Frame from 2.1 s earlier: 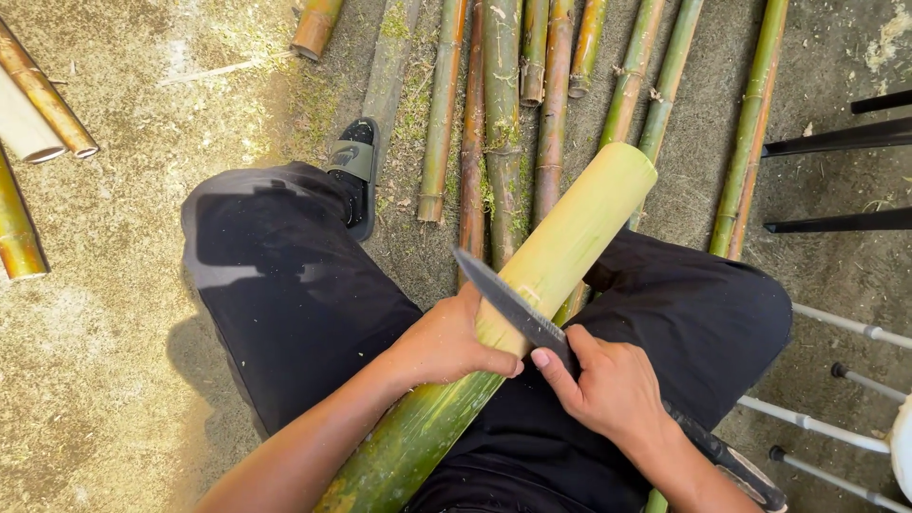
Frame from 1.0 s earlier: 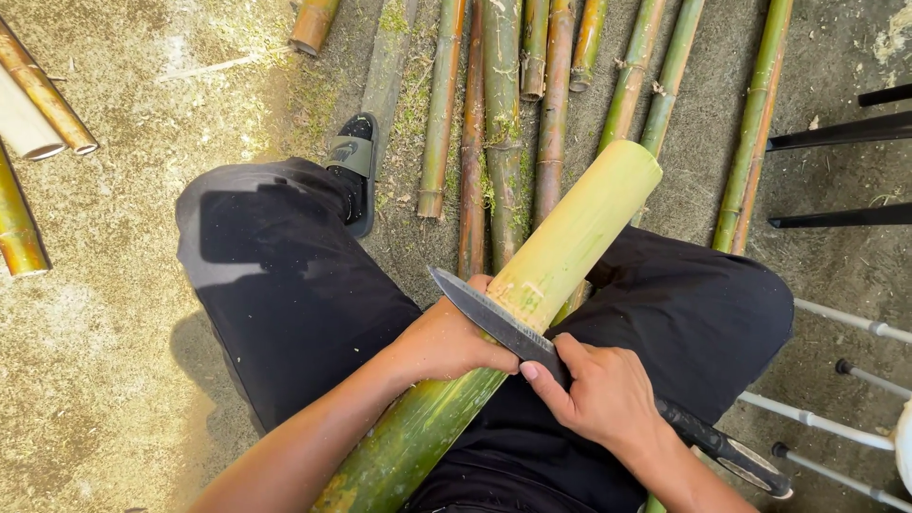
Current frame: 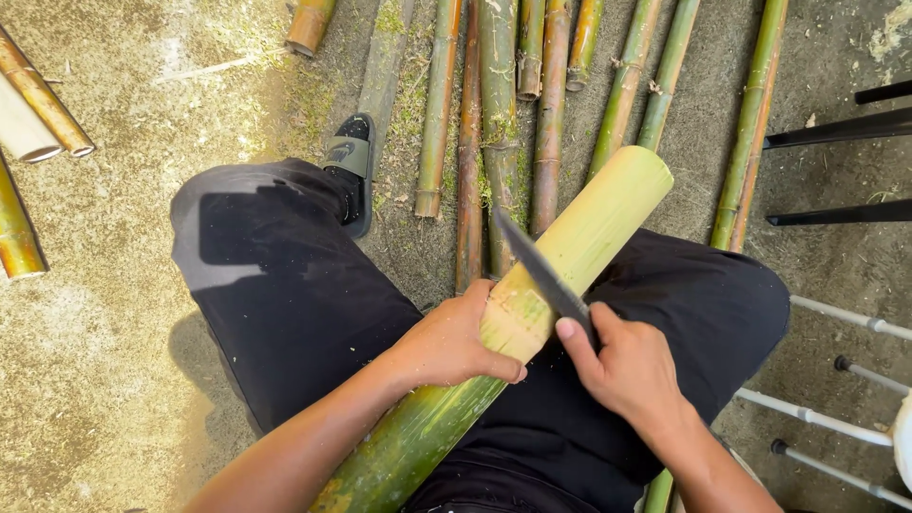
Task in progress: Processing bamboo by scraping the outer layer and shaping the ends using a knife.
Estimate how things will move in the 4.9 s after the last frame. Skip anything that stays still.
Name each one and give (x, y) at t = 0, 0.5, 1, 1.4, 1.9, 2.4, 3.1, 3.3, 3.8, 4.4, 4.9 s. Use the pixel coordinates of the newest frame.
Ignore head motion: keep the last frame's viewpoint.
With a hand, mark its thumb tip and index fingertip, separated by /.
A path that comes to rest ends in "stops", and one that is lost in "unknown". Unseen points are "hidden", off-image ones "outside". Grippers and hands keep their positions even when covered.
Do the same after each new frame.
long knife with black handle: (576, 313) (572, 319) (553, 341) (549, 354) (551, 356) (551, 355) (553, 350) (552, 351) (561, 336) (559, 329) (583, 303)
right hand: (550, 340)/(587, 356) (549, 343)/(582, 356) (536, 355)/(573, 368) (530, 363)/(560, 367) (532, 364)/(569, 371) (531, 365)/(568, 370) (534, 359)/(572, 365) (535, 360)/(566, 364) (541, 352)/(568, 360) (557, 329)/(583, 350) (583, 305)/(608, 336)

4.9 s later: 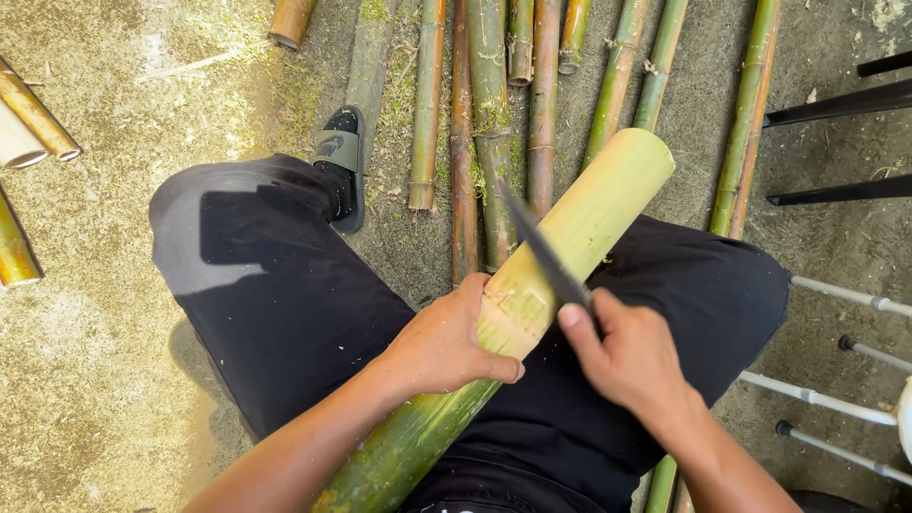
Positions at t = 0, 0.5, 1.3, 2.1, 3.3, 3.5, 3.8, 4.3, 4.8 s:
thick, partly scraped bamboo tube: (510, 316) (503, 316) (500, 323) (485, 337) (544, 364) (524, 355) (504, 353) (529, 370) (514, 352)
long knife with black handle: (576, 294) (576, 292) (542, 342) (706, 291) (681, 307) (678, 306) (679, 304) (674, 296) (664, 305)
left hand: (514, 372)/(487, 292) (512, 373)/(490, 290) (509, 375)/(493, 294) (480, 378)/(493, 308) (637, 329)/(591, 227) (693, 269)/(619, 230) (625, 190)/(628, 218) (624, 316)/(591, 215) (679, 204)/(677, 256)
right hand: (575, 296)/(603, 326) (568, 303)/(598, 334) (539, 338)/(575, 349) (741, 180)/(698, 222) (713, 202)/(663, 231) (705, 204)/(662, 235) (708, 201)/(659, 236) (699, 194)/(650, 229) (688, 203)/(649, 239)

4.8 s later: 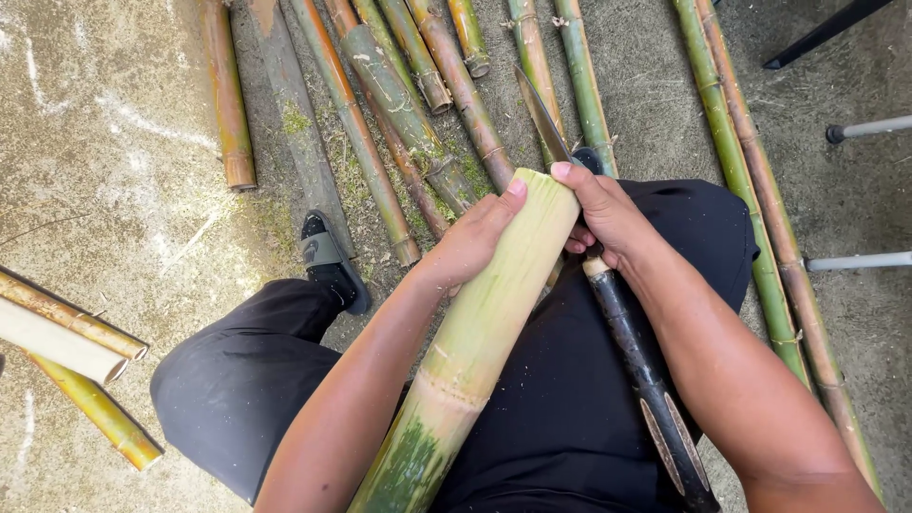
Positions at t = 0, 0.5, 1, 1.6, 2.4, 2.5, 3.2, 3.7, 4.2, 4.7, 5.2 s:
thick, partly scraped bamboo tube: (452, 382) (464, 378) (454, 377) (453, 390) (449, 378) (455, 377) (459, 386) (465, 381) (463, 379) (275, 414) (20, 432)
long knife with black handle: (594, 266) (592, 256) (589, 261) (583, 268) (581, 268) (577, 264) (572, 264) (571, 258) (571, 262) (551, 302) (585, 273)
left hand: (523, 184)/(568, 222) (504, 324)/(447, 270) (550, 267)/(539, 242) (491, 186)/(539, 207) (484, 218)/(471, 248) (477, 214)/(476, 237) (467, 239)/(517, 250) (464, 247)/(494, 264) (491, 198)/(534, 212) (250, 338)/(262, 224) outside
right hand: (560, 164)/(554, 210) (559, 162)/(544, 210) (560, 155)/(548, 203) (558, 160)/(545, 207) (549, 173)/(530, 206) (542, 176)/(529, 207) (556, 177)/(531, 202) (564, 168)/(533, 189) (583, 172)/(542, 185) (530, 240)/(489, 258) (554, 243)/(577, 275)

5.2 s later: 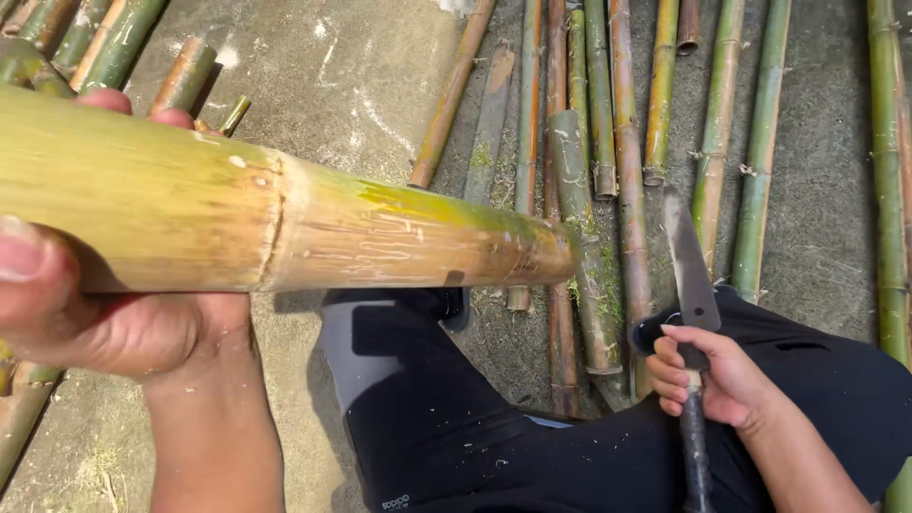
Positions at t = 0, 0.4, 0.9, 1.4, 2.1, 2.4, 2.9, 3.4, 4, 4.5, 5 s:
thick, partly scraped bamboo tube: (335, 231) (393, 277) (500, 336) (513, 345) (593, 327) (588, 326) (572, 331) (537, 316) (621, 337) (595, 405) (590, 405)
long knife with black handle: (694, 363) (660, 286) (720, 271) (718, 263) (747, 198) (731, 210) (707, 205) (882, 171) (800, 455) (732, 446) (628, 441)
left hand: (59, 261)/(92, 147) (274, 300)/(286, 248) (366, 401)/(405, 354) (484, 395)/(451, 310) (562, 339)/(589, 325) (550, 360)/(580, 332) (539, 322)/(580, 331) (507, 327)/(570, 327) (596, 347)/(648, 333) (587, 414)/(625, 378) (582, 425)/(612, 389)
right hand: (674, 324)/(685, 362) (670, 214)/(626, 230) (754, 223)/(708, 214) (716, 222)/(685, 214) (761, 153)/(726, 159) (745, 157)/(712, 158) (713, 158)/(688, 151) (818, 146)/(804, 178) (775, 456)/(791, 456) (708, 446)/(737, 480) (605, 435)/(651, 467)

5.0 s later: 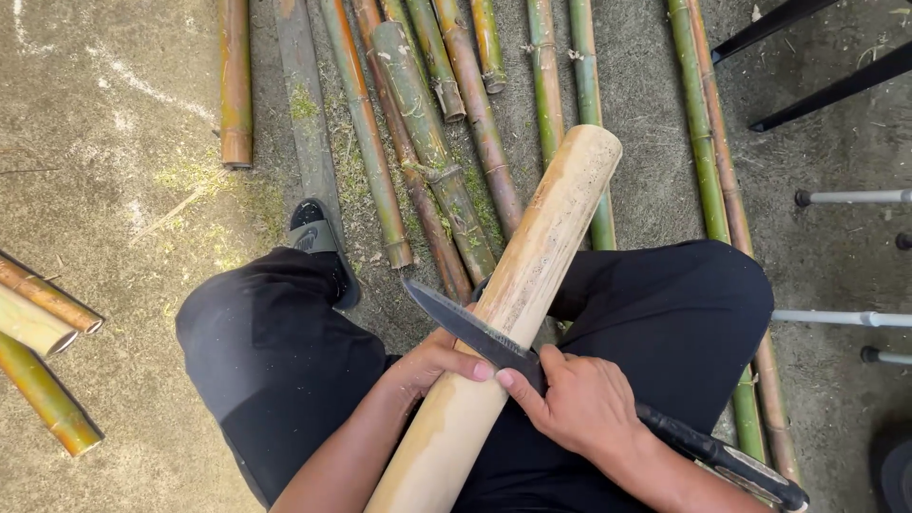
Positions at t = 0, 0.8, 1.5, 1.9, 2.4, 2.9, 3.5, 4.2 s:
long knife with black handle: (527, 368) (552, 324) (538, 371) (582, 289) (581, 306) (554, 348) (572, 324) (590, 293)
left hand: (482, 371)/(505, 319) (481, 377)/(504, 319) (476, 381)/(498, 307) (478, 384)/(504, 306) (476, 396)/(503, 321) (478, 391)/(507, 322) (471, 388)/(514, 330) (460, 386)/(512, 318)
right hand: (504, 373)/(553, 381) (524, 341)/(578, 345) (517, 360)/(575, 361) (543, 317)/(602, 333) (549, 319)/(604, 328) (537, 339)/(593, 342) (544, 333)/(603, 338) (559, 326)/(616, 335)

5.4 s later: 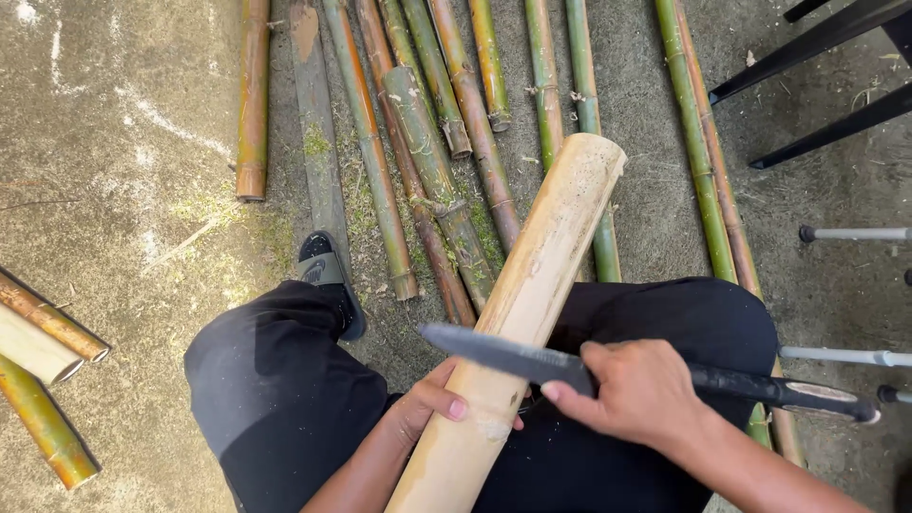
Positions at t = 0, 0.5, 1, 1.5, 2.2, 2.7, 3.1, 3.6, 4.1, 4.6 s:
thick, partly scraped bamboo tube: (494, 373) (496, 365) (497, 354) (490, 367) (503, 332) (457, 317) (473, 317) (468, 327) (480, 321) (484, 318)
long knife with black handle: (573, 373) (612, 290) (620, 285) (578, 362) (633, 236) (554, 238) (540, 279) (568, 284) (530, 357) (552, 299)
left hand: (460, 408)/(518, 347) (454, 411)/(519, 354) (446, 406)/(521, 351) (437, 406)/(520, 360) (442, 412)/(514, 352) (431, 386)/(449, 307) (441, 375)/(467, 323) (435, 377)/(469, 316) (449, 390)/(476, 327) (441, 407)/(474, 330)
right hand: (560, 357)/(611, 359) (584, 321)/(635, 336) (580, 316)/(634, 322) (562, 363)/(613, 352) (609, 248)/(650, 273) (528, 238)/(579, 267) (511, 284)/(567, 304) (534, 295)/(593, 318) (497, 374)/(556, 366) (519, 312)/(572, 322)

